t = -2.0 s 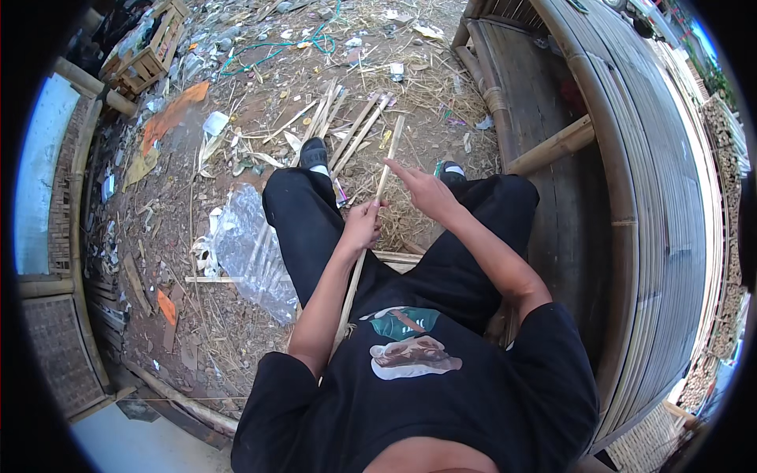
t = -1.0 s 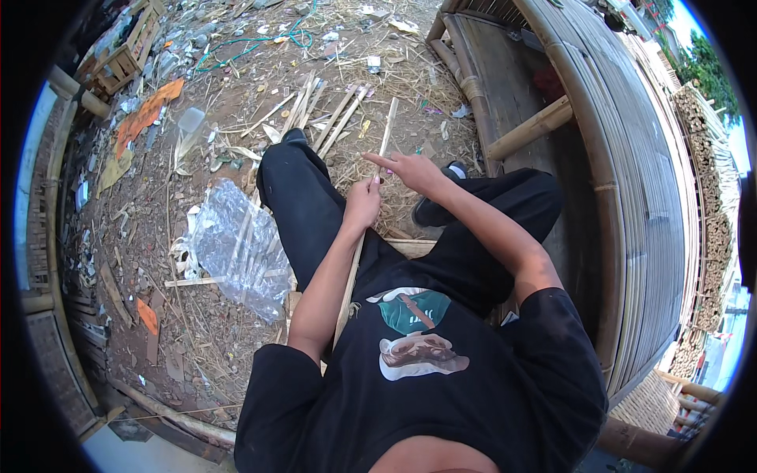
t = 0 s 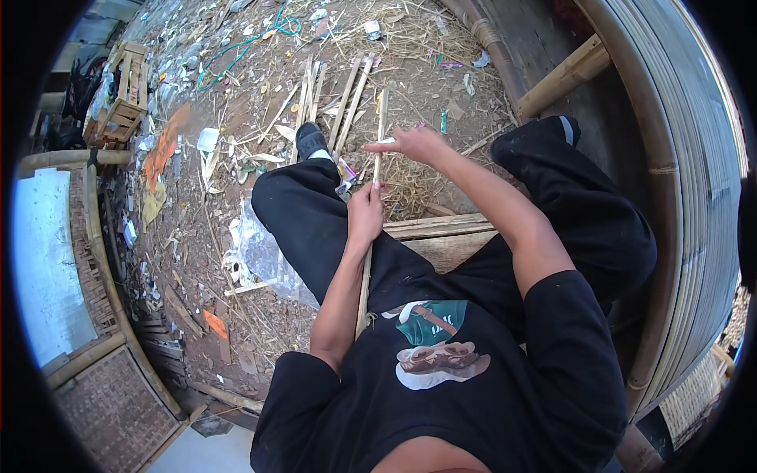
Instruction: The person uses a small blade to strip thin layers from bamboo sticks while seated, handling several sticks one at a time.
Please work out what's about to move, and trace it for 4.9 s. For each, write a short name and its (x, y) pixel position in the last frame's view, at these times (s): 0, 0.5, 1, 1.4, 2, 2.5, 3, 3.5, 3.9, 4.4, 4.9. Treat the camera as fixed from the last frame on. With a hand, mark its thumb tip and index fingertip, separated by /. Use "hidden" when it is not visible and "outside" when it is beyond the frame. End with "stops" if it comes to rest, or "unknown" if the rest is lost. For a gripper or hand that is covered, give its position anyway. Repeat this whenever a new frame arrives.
long thin bamboo stick: (373, 213) (371, 215) (375, 214) (373, 199) (368, 194) (369, 195) (370, 192) (373, 198) stops
left hand: (377, 180)/(384, 183) (375, 181)/(379, 182) (376, 178)/(389, 184) (365, 124)/(385, 145) (374, 127)/(383, 137) (373, 127)/(383, 137) (368, 126)/(378, 136) (369, 126)/(383, 136) (375, 125)/(388, 132) (362, 124)/(385, 134) (358, 123)/(387, 137)
right hand: (407, 136)/(364, 144) (407, 138)/(366, 143) (387, 135)/(388, 124) (385, 127)/(387, 134) (387, 130)/(386, 138) (387, 128)/(387, 135) (388, 122)/(388, 129) (392, 127)/(392, 134) (392, 121)/(391, 129) stops

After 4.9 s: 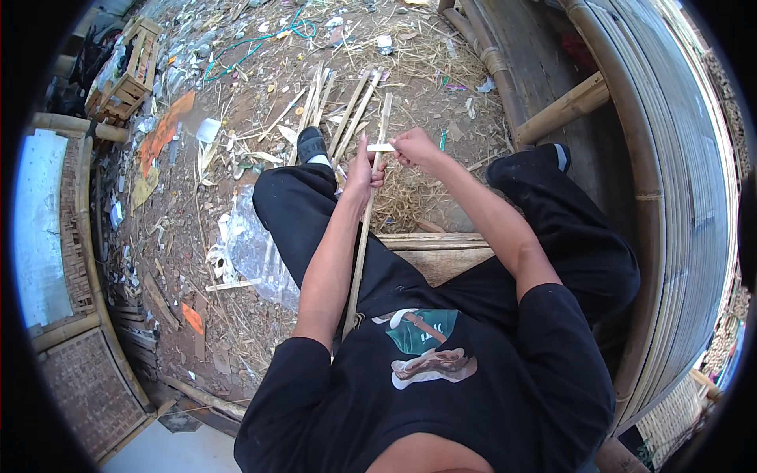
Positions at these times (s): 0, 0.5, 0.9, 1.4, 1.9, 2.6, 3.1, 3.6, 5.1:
long thin bamboo stick: (369, 208) (367, 207) (367, 208) (368, 202) (369, 201) (369, 196) (369, 198) (372, 199) (386, 197)
small metal blade: (382, 148) (383, 139) (382, 144) (387, 141) (388, 139) (385, 130) (386, 132) (389, 129) (401, 125)
left hand: (362, 132)/(387, 149) (366, 132)/(389, 146) (371, 138)/(381, 153) (379, 121)/(387, 147) (379, 125)/(390, 143) (376, 122)/(385, 142) (375, 124)/(386, 145) (381, 124)/(391, 145) (383, 114)/(403, 140)
right hand: (389, 137)/(389, 147) (389, 122)/(393, 132) (387, 139)/(389, 151) (390, 136)/(389, 145) (392, 133)/(389, 142) (391, 123)/(391, 123) (392, 123)/(393, 127) (396, 122)/(397, 129) (404, 123)/(407, 131)

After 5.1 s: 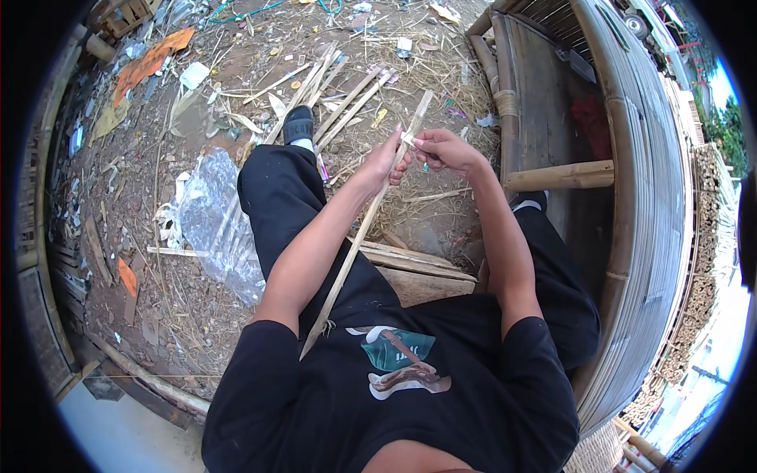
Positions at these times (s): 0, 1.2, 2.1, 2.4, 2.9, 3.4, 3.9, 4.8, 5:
long thin bamboo stick: (374, 207) (385, 206) (392, 206) (389, 208) (385, 202) (376, 176) (368, 182) stops
small metal blade: (410, 140) (428, 134) (439, 132) (441, 128) (432, 123) (423, 107) (419, 110) stops
left hand: (397, 122)/(408, 155) (426, 133)/(432, 155) (434, 134)/(432, 159) (435, 129)/(429, 155) (411, 114)/(430, 148) (411, 85)/(419, 117) (412, 95)/(403, 104) (411, 102)/(404, 113) (413, 103)/(405, 113)
right hand: (415, 139)/(414, 148) (438, 131)/(436, 140) (446, 128)/(448, 132) (449, 122)/(450, 124) (439, 122)/(436, 128) (428, 105)/(418, 93) (424, 112)/(419, 116) (422, 119)/(422, 114) (426, 118)/(425, 112)

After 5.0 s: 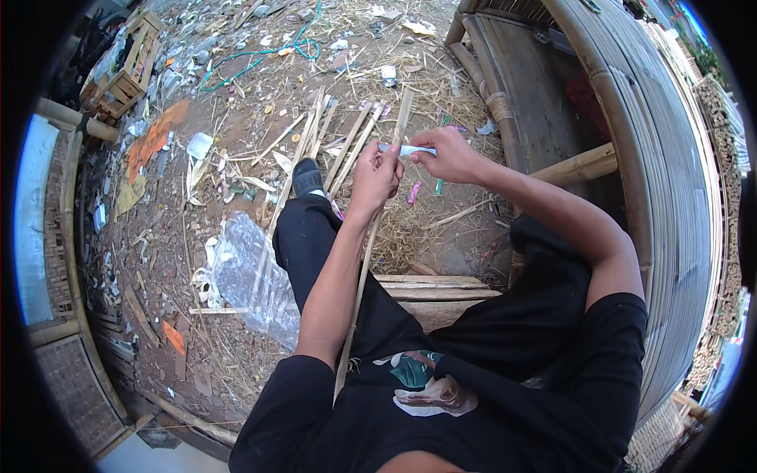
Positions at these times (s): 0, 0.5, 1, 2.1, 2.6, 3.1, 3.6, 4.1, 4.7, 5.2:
long thin bamboo stick: (374, 229) (372, 231) (374, 230) (376, 231) (376, 233) (380, 235) (382, 238) (382, 241) stops
small metal blade: (408, 149) (408, 146) (404, 146) (413, 136) (409, 139) (411, 140) (415, 143) stops
left hand: (398, 142)/(393, 153) (399, 140)/(396, 150) (384, 136)/(394, 147) (394, 127)/(397, 139) (403, 139)/(404, 153) (405, 140)/(404, 153) (409, 141)/(410, 152) (413, 144)/(415, 156) stops
right hand: (414, 153)/(413, 146) (418, 151)/(418, 147) (409, 146)/(411, 155) (415, 140)/(412, 143) (412, 137)/(413, 147) (414, 140)/(420, 144) (419, 140)/(425, 145) (418, 148)/(420, 156) (423, 144)/(427, 141) (421, 143)/(427, 153)

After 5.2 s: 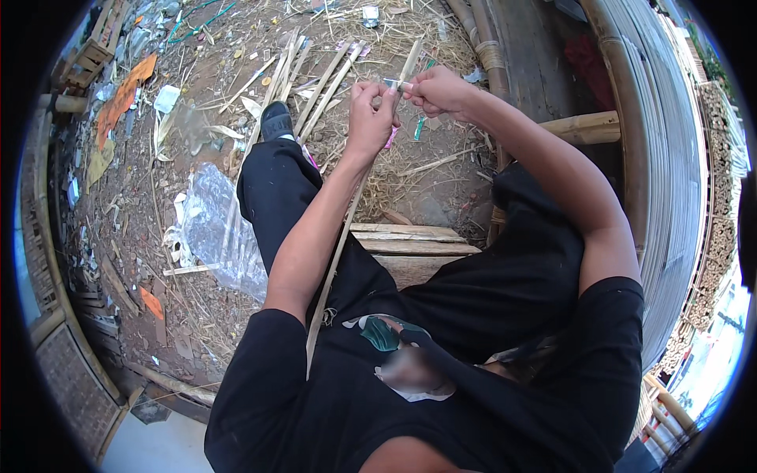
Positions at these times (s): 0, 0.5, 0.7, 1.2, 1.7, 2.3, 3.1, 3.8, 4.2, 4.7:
small metal blade: (399, 85) (404, 80) (403, 78) (399, 78) (404, 74) (400, 76) (406, 76) (396, 77) (393, 83) (398, 64)
left hand: (395, 86)/(392, 95) (392, 84)/(389, 93) (390, 84)/(389, 95) (395, 83)/(392, 95) (394, 59)/(408, 84) (399, 66)/(406, 90) (398, 65)/(403, 87) (392, 66)/(393, 89) (358, 56)/(401, 89) (389, 91)/(408, 96)
right hand: (401, 85)/(407, 96) (403, 78)/(409, 75) (404, 74)/(409, 71) (398, 75)/(408, 93) (400, 72)/(407, 86) (403, 82)/(410, 91) (406, 80)/(407, 76) (420, 84)/(413, 69) (401, 82)/(401, 92) (414, 64)/(410, 73)

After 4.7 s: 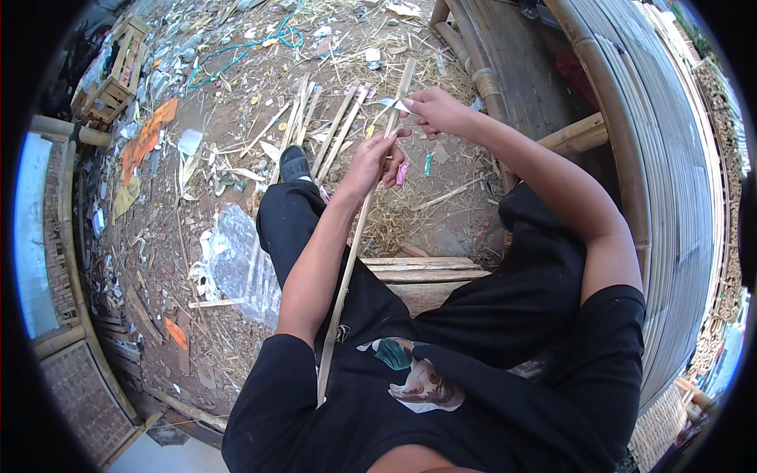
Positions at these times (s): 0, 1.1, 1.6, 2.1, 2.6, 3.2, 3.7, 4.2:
long thin bamboo stick: (362, 216) (351, 230) (361, 231) (357, 230) (354, 230) (355, 229) (356, 229) (344, 227)
small metal blade: (395, 104) (375, 103) (392, 107) (357, 153) (367, 180) (379, 152) (379, 158) (383, 150)
left hand: (389, 129)/(407, 132) (359, 223)/(361, 209) (369, 219)/(370, 208) (369, 211)/(368, 219) (365, 211)/(362, 224) (365, 214)/(365, 227) (364, 215)/(370, 219) (355, 213)/(365, 217)
right hand: (409, 102)/(407, 111) (410, 113)/(371, 96) (405, 104)/(384, 94) (383, 149)/(352, 146) (391, 181)/(351, 180) (402, 144)/(363, 137) (401, 148)/(359, 147) (404, 159)/(361, 147)

